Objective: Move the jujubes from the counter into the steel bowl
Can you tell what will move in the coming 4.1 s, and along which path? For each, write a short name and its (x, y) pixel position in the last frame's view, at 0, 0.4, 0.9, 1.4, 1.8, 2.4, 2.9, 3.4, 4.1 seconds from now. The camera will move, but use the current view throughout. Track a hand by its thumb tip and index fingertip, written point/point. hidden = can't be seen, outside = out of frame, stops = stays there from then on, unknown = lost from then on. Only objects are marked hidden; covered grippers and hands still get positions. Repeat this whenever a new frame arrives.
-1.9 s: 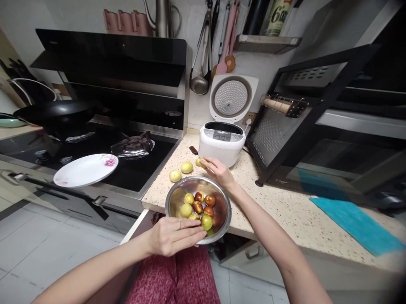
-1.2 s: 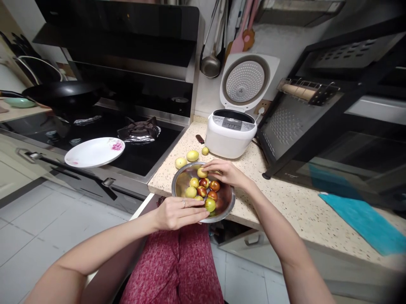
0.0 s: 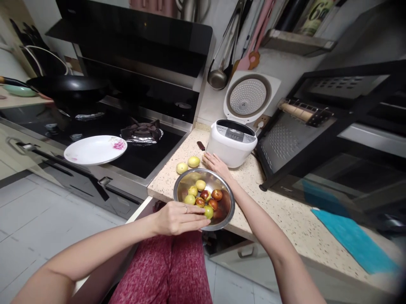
yellow-brown mottled jujube: (207, 158) (206, 158) (205, 158) (220, 158) (213, 180) (212, 186) stops
left hand: (199, 224)/(208, 221) (197, 224)/(208, 221) (198, 223)/(208, 221) (197, 223)/(207, 220) (196, 222)/(206, 220) (194, 221)/(206, 221) (194, 221)/(207, 220) (175, 169)/(179, 156) (184, 170)/(189, 163)
right hand: (205, 166)/(201, 157) (204, 163)/(199, 156) (205, 163)/(201, 160) (221, 164)/(214, 156) (215, 184)/(206, 178) (213, 189)/(204, 184) (212, 186)/(206, 186) stops

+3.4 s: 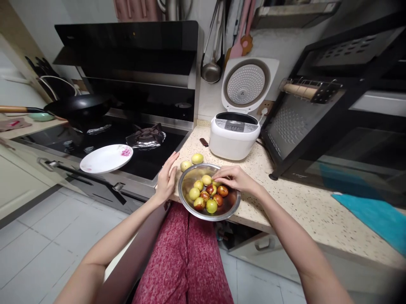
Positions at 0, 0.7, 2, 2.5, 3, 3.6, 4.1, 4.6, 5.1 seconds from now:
large pale round fruit: (186, 166) (185, 166) (206, 185) (204, 185) (203, 185) (206, 184) stops
large pale oval fruit: (197, 159) (197, 159) (197, 159) (197, 159) (196, 159) (222, 172) (221, 182) stops
left hand: (177, 168)/(180, 156) (188, 169)/(192, 161) (194, 181)/(202, 176) (187, 207)/(205, 183) (194, 218)/(205, 187) (200, 215)/(207, 185) (198, 217)/(206, 183) (195, 216)/(205, 183) (195, 215)/(204, 183)
right hand: (215, 181)/(211, 183) (215, 181)/(211, 183) (215, 179)/(212, 181) (209, 159)/(203, 156) (197, 164)/(191, 157) (223, 180)/(220, 166) (225, 194)/(215, 177) (222, 191)/(212, 173) (226, 181)/(220, 170)

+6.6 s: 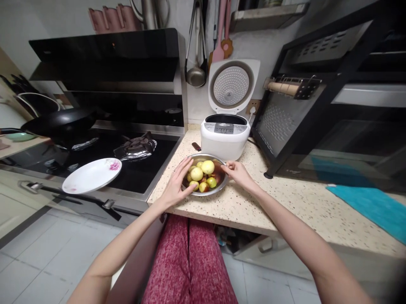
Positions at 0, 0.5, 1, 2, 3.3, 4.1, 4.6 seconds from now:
steel bowl: (205, 175) (207, 169) (200, 163) (207, 158) (232, 206) (217, 209) (218, 212)
large pale round fruit: (197, 174) (202, 169) (194, 167) hidden (173, 175) stops
large pale oval fruit: (208, 167) (204, 162) (200, 163) (193, 164) (190, 149) stops
red-brown jujube: hidden (212, 160) (202, 159) hidden hidden (201, 173) (203, 172)
yellow-green jujube: (192, 184) (191, 178) (186, 174) hidden hidden (182, 185) (182, 185)
yellow brown-patched jujube: (194, 185) (200, 183) (194, 178) hidden hidden (189, 175) (189, 175)
dark red jujube: hidden (215, 168) (207, 164) (202, 174) (198, 164) stops
red-green mottled jujube: (203, 187) (209, 182) (203, 176) hidden hidden (196, 171) (196, 171)
bright green jujube: (211, 182) (215, 175) (205, 171) hidden hidden hidden hidden
left hand: (198, 184)/(195, 160) (203, 188)/(195, 158) (198, 180)/(186, 155) (198, 183)/(187, 158) (194, 212)/(205, 179) (189, 224)/(203, 200) (188, 220)/(203, 197)
right hand: (220, 166)/(228, 172) (220, 155)/(229, 163) (208, 148)/(214, 151) (207, 140)/(212, 145) (243, 185)/(258, 196) (218, 167)/(222, 172) (206, 180)/(198, 170)

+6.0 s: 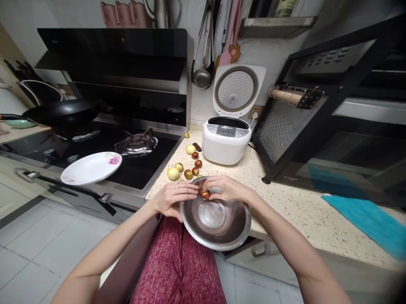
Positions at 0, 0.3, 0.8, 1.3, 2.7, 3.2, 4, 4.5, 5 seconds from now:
red-brown jujube: (206, 194) (231, 206) stops
yellow-green jujube: (181, 184) (181, 184) (181, 183) (177, 183) (214, 187) (209, 197) (209, 201) stops
yellow brown-patched jujube: (188, 174) (188, 174) (188, 174) (188, 174) (188, 174) (187, 174) (187, 174) (201, 188) (205, 188)
left hand: (185, 226)/(200, 198) (179, 193)/(192, 179) (183, 191)/(189, 183) (179, 187)/(181, 179) (183, 175)/(189, 170) (190, 183)/(196, 170) (185, 178)/(190, 169) (199, 194)/(207, 187) (196, 202)/(203, 192)
right hand: (206, 199)/(202, 198) (206, 202)/(203, 196) (205, 193)/(205, 192) (204, 194)/(204, 192) (216, 194)/(207, 186) (214, 201)/(203, 197) (205, 192)/(200, 187) (201, 201)/(196, 183) (208, 198)/(199, 186)

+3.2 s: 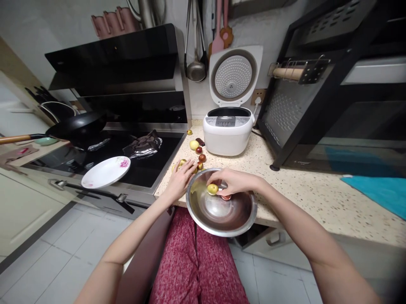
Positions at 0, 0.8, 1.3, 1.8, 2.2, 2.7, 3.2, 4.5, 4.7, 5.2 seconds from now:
steel bowl: (221, 202) (221, 202) (221, 202) (221, 202) (222, 202) (222, 201) (213, 204) (206, 199) (211, 199) (209, 196)
red-brown jujube: (226, 197) (226, 197) (226, 197) (226, 197) (226, 197) (226, 197) (207, 197) (172, 173) (173, 175) (184, 189)
yellow-green jujube: (213, 189) (211, 192) (211, 192) (211, 192) (210, 191) (208, 191) (207, 190) (191, 181) (192, 182) (196, 184)
yellow brown-patched jujube: (192, 169) (190, 169) (203, 181) (208, 180) (212, 195) (211, 201) (201, 199) (188, 191) (189, 192) (194, 195)
yellow-brown mottled jujube: (190, 132) (190, 132) (190, 132) (190, 132) (190, 132) (190, 132) (190, 132) (185, 131) (183, 133) (205, 165)
left hand: (195, 177)/(200, 165) (189, 173)/(192, 164) (202, 186)/(207, 179) (199, 195)/(205, 184) (191, 201)/(204, 200) (190, 203)/(200, 204) (177, 197)/(186, 207) (175, 193)/(178, 202) (176, 193)/(180, 203) (176, 192)/(183, 203)
right hand: (219, 193)/(208, 190) (208, 184)/(203, 180) (204, 193)/(198, 176) (211, 189)/(201, 179) (217, 201)/(204, 196) (213, 205)/(205, 201) (212, 167)/(208, 167) (178, 134)/(178, 131) (182, 137)/(177, 133) (203, 172)/(198, 164)

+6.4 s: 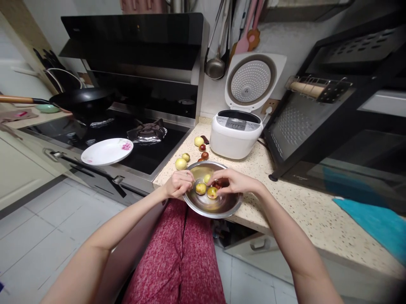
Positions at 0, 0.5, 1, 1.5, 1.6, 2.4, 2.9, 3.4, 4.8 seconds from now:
steel bowl: (213, 190) (203, 191) (201, 191) (201, 193) (201, 193) (201, 192) (202, 192) (203, 191) (218, 222)
red-brown jujube: (216, 186) (209, 186) (208, 187) (208, 188) (208, 188) (208, 187) (208, 186) (211, 191) (222, 207)
yellow-green jujube: (207, 179) (198, 180) (197, 181) (199, 182) (199, 181) (198, 180) (197, 180) (196, 181) (208, 210)
yellow brown-patched jujube: (200, 188) (192, 188) (191, 188) (191, 189) (191, 189) (190, 188) (191, 187) (191, 189) (206, 224)
yellow-brown mottled jujube: (212, 193) (199, 192) (198, 194) (199, 194) (199, 194) (196, 193) (198, 191) (200, 194) (221, 220)
dark red jujube: (205, 155) (205, 155) (205, 156) (205, 156) (205, 156) (211, 161) (207, 177) (205, 182) (212, 198)
left hand: (190, 185)/(188, 194) (178, 184)/(178, 194) (178, 184)/(177, 194) (179, 185)/(177, 194) (178, 185)/(177, 194) (179, 184)/(177, 194) (178, 185)/(179, 195) (176, 193)/(179, 197) (203, 247)/(207, 247)
right hand: (214, 195)/(207, 188) (213, 160)/(209, 155) (206, 166)/(199, 158) (205, 160)/(200, 152) (206, 159)/(200, 153) (212, 166)/(209, 158) (209, 180)/(202, 178) (208, 182)/(201, 181) (204, 174)/(199, 166)

